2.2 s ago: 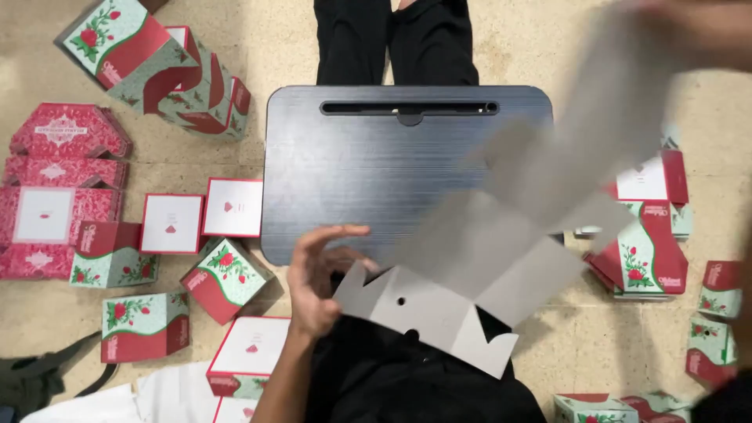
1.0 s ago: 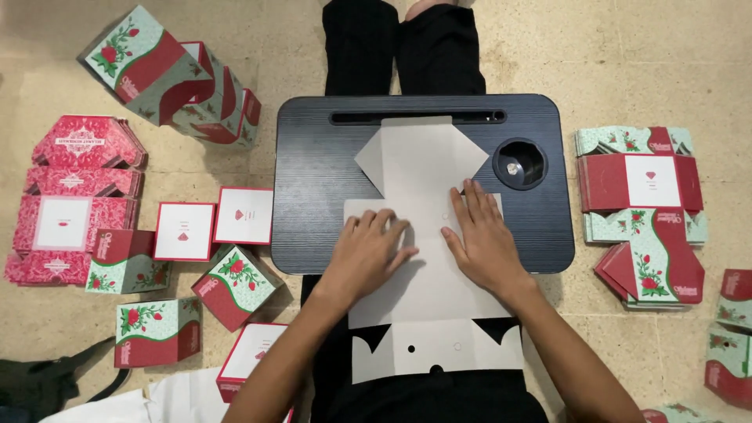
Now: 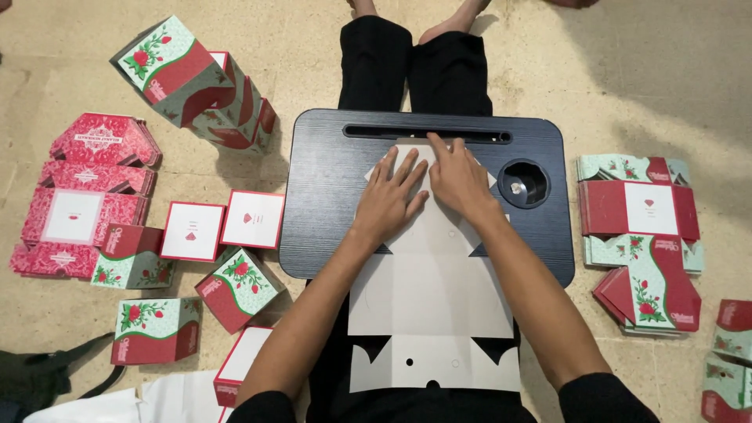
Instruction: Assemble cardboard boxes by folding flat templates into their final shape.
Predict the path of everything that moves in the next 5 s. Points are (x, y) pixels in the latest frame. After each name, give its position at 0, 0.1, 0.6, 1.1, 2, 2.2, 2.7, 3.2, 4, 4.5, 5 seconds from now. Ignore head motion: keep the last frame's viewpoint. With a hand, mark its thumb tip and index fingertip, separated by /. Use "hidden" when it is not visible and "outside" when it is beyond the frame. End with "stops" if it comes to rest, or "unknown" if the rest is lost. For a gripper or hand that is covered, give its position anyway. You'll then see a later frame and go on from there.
left hand: (429, 193)/(427, 162) (429, 192)/(426, 164) (422, 194)/(422, 151) (430, 191)/(422, 149) (429, 193)/(416, 149) (430, 195)/(417, 150) (429, 195)/(419, 160) (434, 200)/(448, 172) (468, 197)/(443, 163) (443, 176)/(438, 159) (448, 175)/(455, 163)
right hand: (436, 165)/(430, 136) (435, 170)/(429, 144) (416, 172)/(419, 171) (451, 165)/(447, 167) (445, 158)/(482, 126) (457, 158)/(486, 127) (464, 158)/(483, 132) (480, 184)/(492, 164) (501, 179)/(503, 164) (466, 201)/(462, 177) (462, 149)/(485, 118)

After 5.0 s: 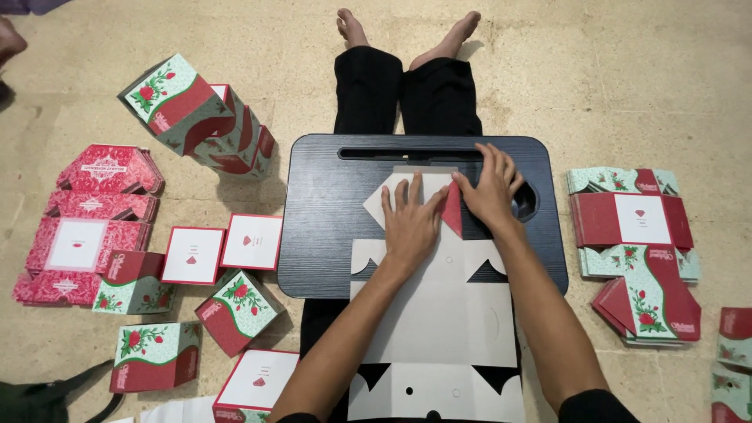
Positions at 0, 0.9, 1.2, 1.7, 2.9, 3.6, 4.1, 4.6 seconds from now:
left hand: (441, 203)/(448, 190) (440, 203)/(447, 191) (440, 203)/(447, 190) (438, 195)/(435, 185) (397, 212)/(409, 200) (406, 208)/(409, 200) (405, 211)/(407, 194) (405, 222)/(407, 205)
right hand: (455, 176)/(476, 146) (457, 228)/(476, 177) (457, 235)/(472, 179) (468, 236)/(451, 239) (428, 242)/(437, 198) (429, 240)/(424, 207) stops

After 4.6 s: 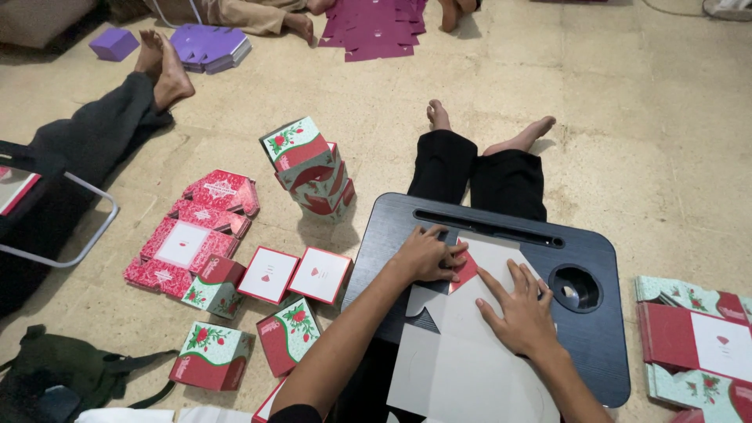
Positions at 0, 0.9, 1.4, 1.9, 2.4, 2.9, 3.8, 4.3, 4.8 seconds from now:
left hand: (458, 279)/(462, 264) (462, 284)/(463, 267) (458, 291)/(464, 265) (455, 266)/(445, 222) (452, 260)/(462, 241) (468, 315)/(468, 278) (479, 319)/(477, 274) stops
right hand: (477, 300)/(478, 270) (478, 301)/(478, 273) (478, 300)/(479, 269) (512, 291)/(523, 259) (546, 276)/(558, 268) (548, 317)/(525, 312) (503, 294)/(510, 289) (472, 258)/(502, 228) (493, 262)/(526, 232)

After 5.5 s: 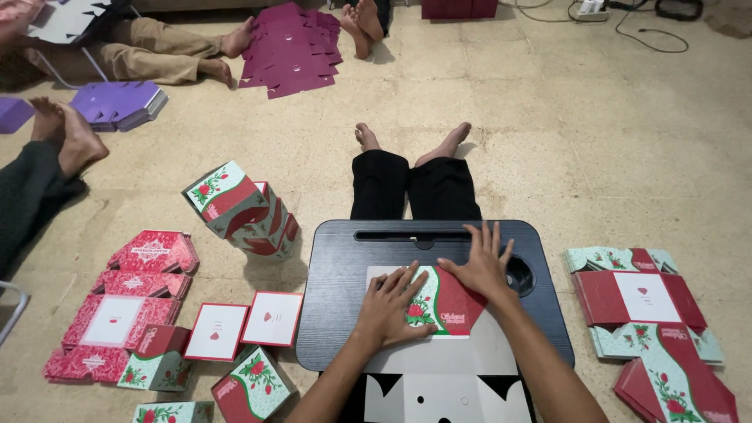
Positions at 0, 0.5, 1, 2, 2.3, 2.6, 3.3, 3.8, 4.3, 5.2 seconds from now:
red and green floral cardboard box template: (437, 341) (436, 342) (436, 340) (428, 313) (426, 311) (424, 310) (428, 307) stops
left hand: (436, 330)/(426, 274) (439, 340)/(425, 273) (435, 328)/(423, 277) (454, 315)/(457, 294) (441, 293)/(441, 262) (443, 297)/(444, 278) (444, 288)/(444, 280) (445, 290)/(446, 282) (447, 291)/(447, 282) (451, 297)/(454, 267)
right hand: (438, 262)/(464, 227) (471, 271)/(496, 243) (497, 294)/(484, 274) (484, 297)/(491, 268) (464, 311)/(455, 278) (451, 301)/(447, 285) (448, 275)/(473, 236) (453, 297)/(471, 243) (450, 265)/(478, 229) (459, 283)/(458, 252)

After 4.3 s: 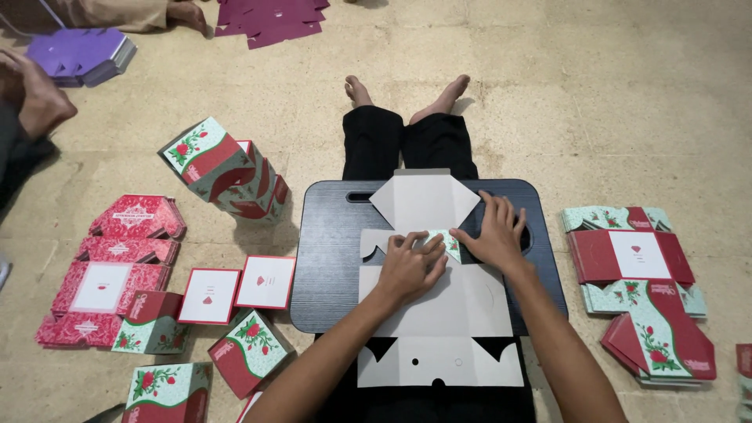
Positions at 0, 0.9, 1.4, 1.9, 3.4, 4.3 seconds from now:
left hand: (448, 258)/(447, 247) (452, 264)/(455, 232) (440, 286)/(448, 234) (417, 236)/(424, 236) (395, 243)/(404, 238) (395, 257)/(401, 242)
right hand: (450, 230)/(480, 192) (460, 249)/(460, 217) (420, 291)/(419, 273) (430, 273)/(433, 246) (427, 264)/(420, 241) (424, 264)/(419, 241)

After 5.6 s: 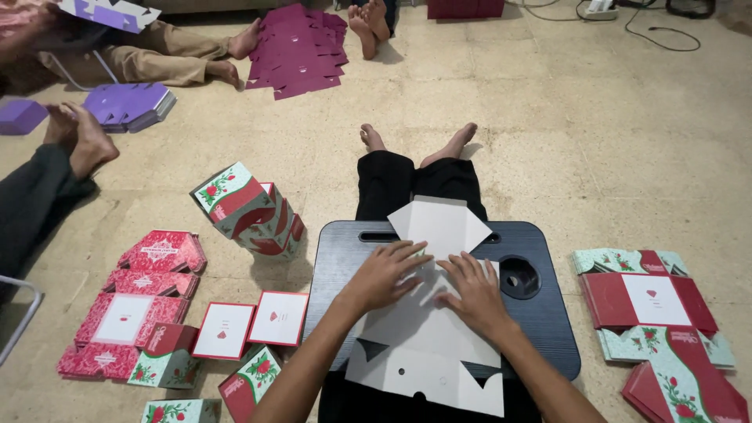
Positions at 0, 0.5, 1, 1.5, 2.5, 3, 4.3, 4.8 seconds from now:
left hand: (421, 279)/(433, 258) (391, 287)/(375, 273) (441, 344)/(449, 311) (438, 343)/(458, 320) (438, 323)/(444, 291) stops
right hand: (432, 295)/(437, 261) (443, 296)/(440, 274) (453, 322)/(453, 295) (494, 317)/(493, 307) (449, 309)/(448, 298) (449, 292)/(470, 252) (451, 288)/(474, 251) (455, 348)/(477, 293)

